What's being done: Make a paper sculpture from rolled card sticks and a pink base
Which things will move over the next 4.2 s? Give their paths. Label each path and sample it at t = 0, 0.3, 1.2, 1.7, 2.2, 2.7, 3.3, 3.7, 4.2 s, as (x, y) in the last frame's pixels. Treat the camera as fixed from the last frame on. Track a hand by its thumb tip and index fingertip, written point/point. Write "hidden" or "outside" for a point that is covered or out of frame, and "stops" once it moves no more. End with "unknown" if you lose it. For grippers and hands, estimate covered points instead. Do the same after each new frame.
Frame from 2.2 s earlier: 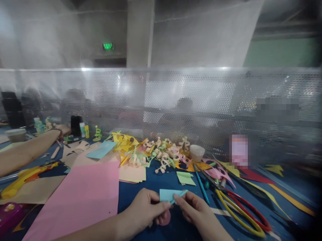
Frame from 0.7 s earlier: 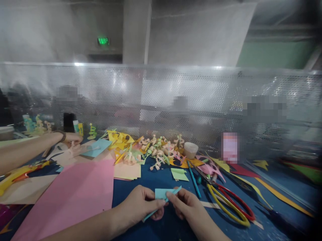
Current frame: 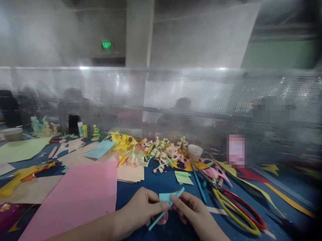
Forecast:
light blue rolled card stick: (168, 204) (168, 206) (171, 200) (171, 203) (170, 202) (171, 201) (173, 200) stops
left hand: (173, 202)/(168, 224) (171, 206)/(165, 227) (171, 202)/(161, 223) (171, 206)/(170, 228) (169, 203)/(171, 226) (167, 204)/(170, 226) (170, 201)/(170, 226) (170, 198)/(169, 224) (171, 203)/(169, 221)

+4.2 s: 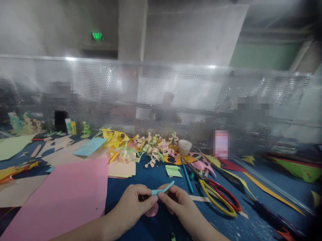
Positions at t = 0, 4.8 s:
left hand: (160, 196)/(158, 213) (157, 203)/(160, 216)

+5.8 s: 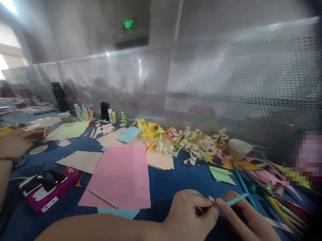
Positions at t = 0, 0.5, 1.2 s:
light blue rolled card stick: (226, 204) (220, 201) (221, 197)
left hand: (214, 207)/(216, 230) (213, 206)/(217, 222) (215, 202)/(216, 210)
right hand: (215, 201)/(221, 213) (213, 194)/(220, 208) (213, 195)/(211, 199)

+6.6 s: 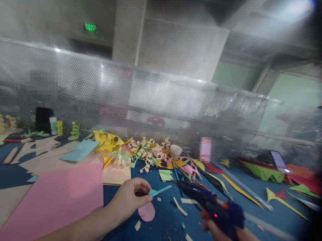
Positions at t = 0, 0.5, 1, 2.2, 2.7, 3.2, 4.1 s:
light blue rolled card stick: (158, 192) (156, 189) (157, 188) (149, 176) (149, 176) stops
left hand: (152, 199)/(152, 194) (153, 195)/(151, 193) (155, 194)/(152, 191) (144, 184)/(147, 183) (142, 182)/(147, 178) (142, 184)/(147, 181) (142, 183)/(145, 182)

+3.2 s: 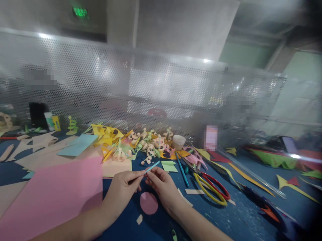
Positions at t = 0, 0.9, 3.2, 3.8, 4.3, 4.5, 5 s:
light blue rolled card stick: (149, 169) (150, 171) (141, 163) (141, 161) (138, 167) stops
dark blue hot glue gun: (262, 203) (262, 203) (247, 167) (159, 172) stops
left hand: (142, 177)/(148, 173) (142, 176)/(146, 175) (139, 169)/(139, 167) (139, 167)/(140, 165) (140, 169)/(139, 168) stops
right hand: (147, 171)/(147, 173) (144, 174)/(145, 176) (230, 173)/(235, 180) (155, 181)/(155, 185) (155, 181)/(153, 184) (154, 181)/(153, 182) (155, 181)/(153, 180)

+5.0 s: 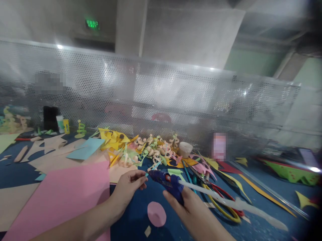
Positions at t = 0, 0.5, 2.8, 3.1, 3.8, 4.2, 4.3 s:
light blue rolled card stick: (147, 174) (147, 176) (150, 170) (155, 172) (163, 193) stops
dark blue hot glue gun: (170, 183) (170, 183) hidden outside stops
left hand: (149, 177)/(148, 176) (149, 177)/(148, 176) (147, 175)/(146, 174) (151, 178)/(148, 174) (150, 177)/(149, 192) (154, 183)/(157, 195) (153, 186)/(158, 197)

